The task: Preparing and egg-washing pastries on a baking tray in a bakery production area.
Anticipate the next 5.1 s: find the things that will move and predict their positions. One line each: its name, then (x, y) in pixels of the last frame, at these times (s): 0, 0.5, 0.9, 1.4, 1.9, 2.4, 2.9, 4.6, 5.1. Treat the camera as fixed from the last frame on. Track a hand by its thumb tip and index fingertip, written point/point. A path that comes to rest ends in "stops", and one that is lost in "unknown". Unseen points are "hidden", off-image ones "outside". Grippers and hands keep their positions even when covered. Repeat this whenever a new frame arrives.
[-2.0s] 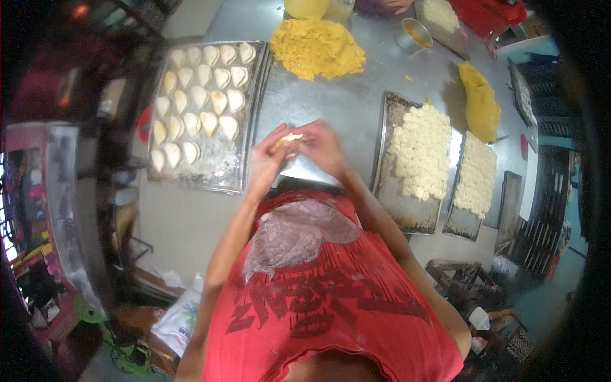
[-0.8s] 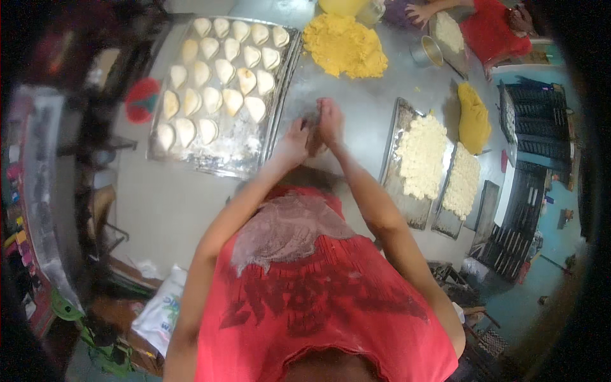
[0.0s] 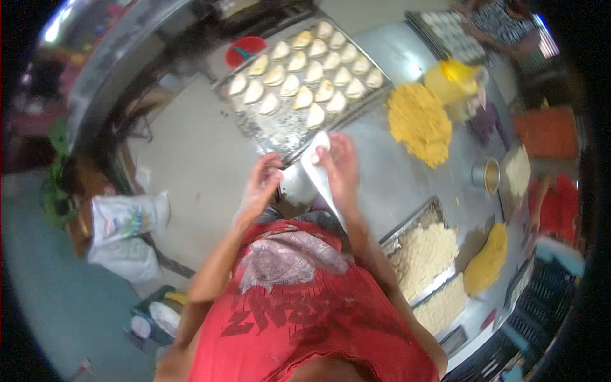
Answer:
torn piece of brown paper: hidden hidden hidden hidden hidden hidden hidden outside (217, 373)
left hand: (285, 175)/(281, 158) (182, 226)/(179, 220) (155, 268)/(156, 266) (190, 322)/(197, 324) (226, 345)/(230, 348) (225, 357)/(232, 356) (236, 363)/(243, 362) outside outside/(232, 381)
right hand: (321, 147)/(327, 135) (232, 159)/(235, 147) (159, 231)/(156, 224) (147, 291)/(148, 289) (187, 370)/(190, 367) outside outside outside outside

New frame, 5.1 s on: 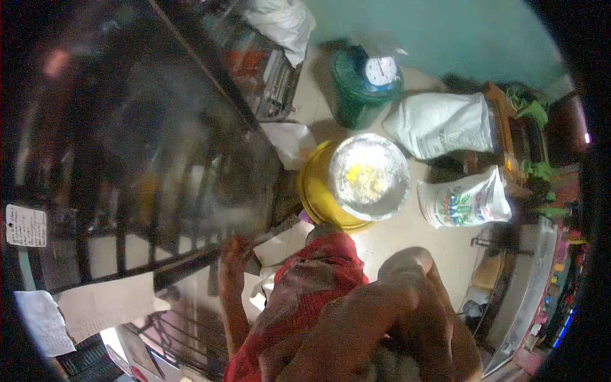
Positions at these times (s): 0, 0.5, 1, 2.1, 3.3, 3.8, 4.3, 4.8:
torn piece of brown paper: (272, 232) (269, 232) (276, 217) (234, 46) hidden hidden hidden hidden
left hand: (231, 245)/(239, 235) (235, 238)/(237, 231) (250, 226)/(251, 219) (251, 234)/(246, 232) (267, 275)/(259, 269) (275, 278)/(267, 278) (345, 357)/(338, 356) outside
right hand: (433, 312)/(376, 341) outside/(211, 377) (235, 302)/(201, 238) (244, 47)/(243, 42) (121, 74)/(122, 60) (228, 5)/(213, 2) (309, 357)/(297, 362) (339, 380)/(336, 379)

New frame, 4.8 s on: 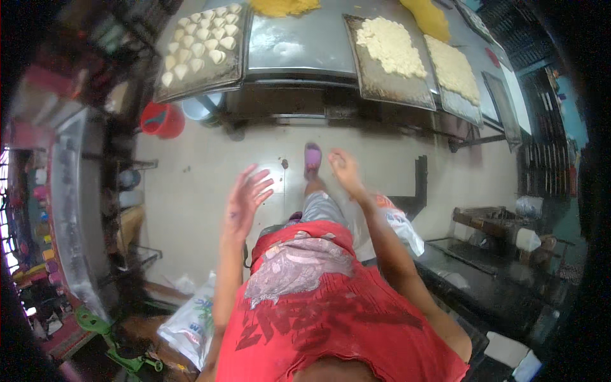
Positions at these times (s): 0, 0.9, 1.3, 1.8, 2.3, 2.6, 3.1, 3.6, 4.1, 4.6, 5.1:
yellow filling log: hidden hidden (272, 1) (279, 13) (298, 29) (301, 23) (301, 31) (311, 54) (305, 38) (305, 42) (306, 44)
left hand: (244, 173)/(261, 165) (273, 28)/(269, 33) (266, 4)/outside (284, 26)/(276, 15) (305, 47)/(296, 28) (295, 28)/(294, 24) (302, 41)/(297, 30) (317, 72)/(313, 55) (313, 50)/(309, 38) (310, 55)/(299, 39) (302, 62)/(296, 45)
right hand: (330, 157)/(329, 152) outside (278, 13)/(278, 11) (287, 18)/(287, 15) (301, 35)/(300, 31) (295, 25)/(298, 27) (302, 24)/(305, 30) (316, 68)/(318, 59) (327, 49)/(329, 43) (315, 43)/(316, 43) (315, 60)/(314, 44)

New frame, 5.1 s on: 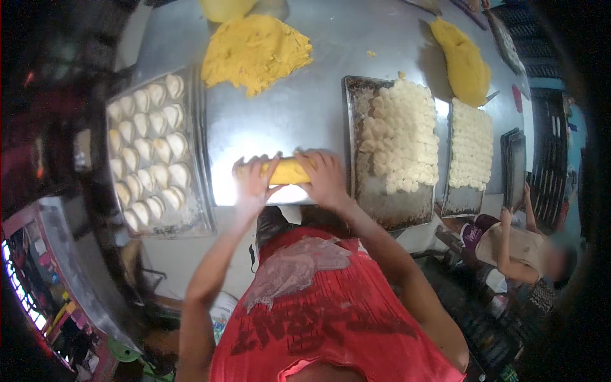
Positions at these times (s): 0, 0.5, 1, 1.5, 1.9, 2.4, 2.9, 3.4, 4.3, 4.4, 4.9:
half-moon pastry dough piece: hidden (391, 131) (255, 188) (234, 191) (226, 198) (226, 205) (262, 201) (257, 178) (267, 183) stops
yellow filling log: (287, 171) (270, 129) (262, 130) stops
small lump of yellow filling: hidden hidden hidden (345, 122) (263, 187) (232, 200) (259, 196) (265, 178) hidden hidden hidden
left hand: (283, 184)/(273, 156) (284, 171)/(271, 149) (260, 195)/(262, 186) (236, 195)/(235, 183) (219, 196)/(230, 187) (222, 203)/(232, 189) (256, 202)/(255, 183) (256, 189)/(254, 173) (251, 184)/(244, 171) (257, 183)/(245, 166) (216, 192)/(209, 181)
right hand: (300, 180)/(300, 152) (383, 131)/(385, 121) (304, 131)/(303, 118) (340, 119)/(337, 113) (253, 177)/(250, 176) (236, 204)/(235, 187) (267, 196)/(262, 182) (268, 185)/(261, 167) (233, 155)/(237, 150) (243, 154)/(243, 149) (278, 183)/(277, 173)

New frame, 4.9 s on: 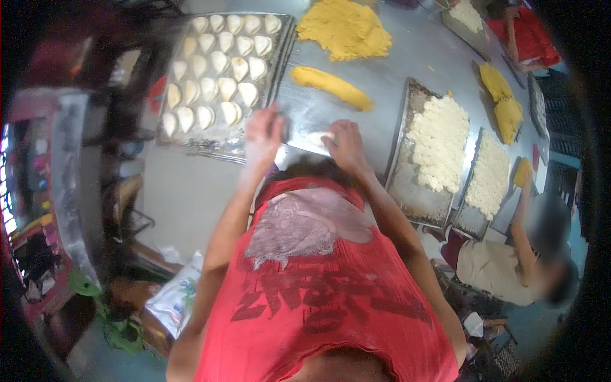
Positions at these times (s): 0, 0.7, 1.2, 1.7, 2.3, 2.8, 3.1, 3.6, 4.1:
half-moon pastry dough piece: (322, 138) (251, 122) (247, 116) (243, 117) stops
metal cup of egg wash: outside outside outside outside (440, 7) (422, 27) (419, 30) stops
left hand: (277, 121)/(274, 109) (234, 117)/(225, 110) (236, 106)/(226, 89) (246, 114)/(226, 97) (249, 128)/(230, 118) (266, 91)/(248, 72) (265, 89)/(245, 62) (52, 255)/(58, 70) unknown
right hand: (331, 139)/(333, 130) (256, 132)/(254, 114) (259, 116)/(261, 108) (406, 40)/(405, 37) (440, 17)/(443, 17) (419, 53)/(429, 46) (407, 46)/(408, 48) (368, 55)/(369, 54) (361, 52)/(363, 49)

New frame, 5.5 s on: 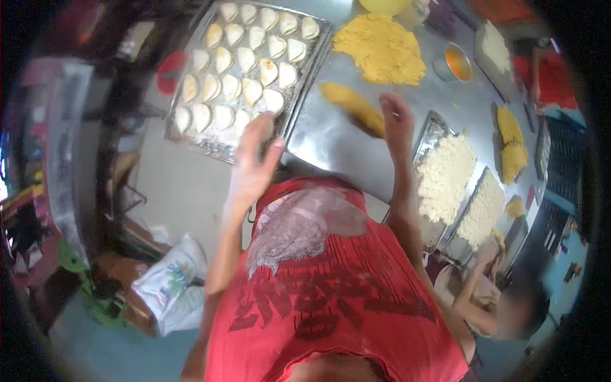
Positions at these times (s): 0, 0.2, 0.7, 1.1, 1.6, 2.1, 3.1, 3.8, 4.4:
small white dough piece: hidden hidden (444, 148) (420, 145) (320, 140) (329, 155) (349, 151) (337, 145) (332, 147)
left hand: (273, 144)/(258, 115) (329, 163)/(336, 139) (355, 172)/(361, 154) (382, 151)/(382, 136) (321, 140)/(322, 137) (329, 154)/(334, 152) (343, 159)/(345, 141) (334, 146)/(337, 141) (329, 152)/(332, 133)
right hand: (386, 100)/(384, 95) (392, 134)/(392, 129) (440, 150)/(444, 148) (419, 147)/(419, 139) (382, 131)/(385, 121) (349, 157)/(353, 149) (353, 151)/(353, 142) (345, 141)/(345, 137) (344, 142)/(343, 133)

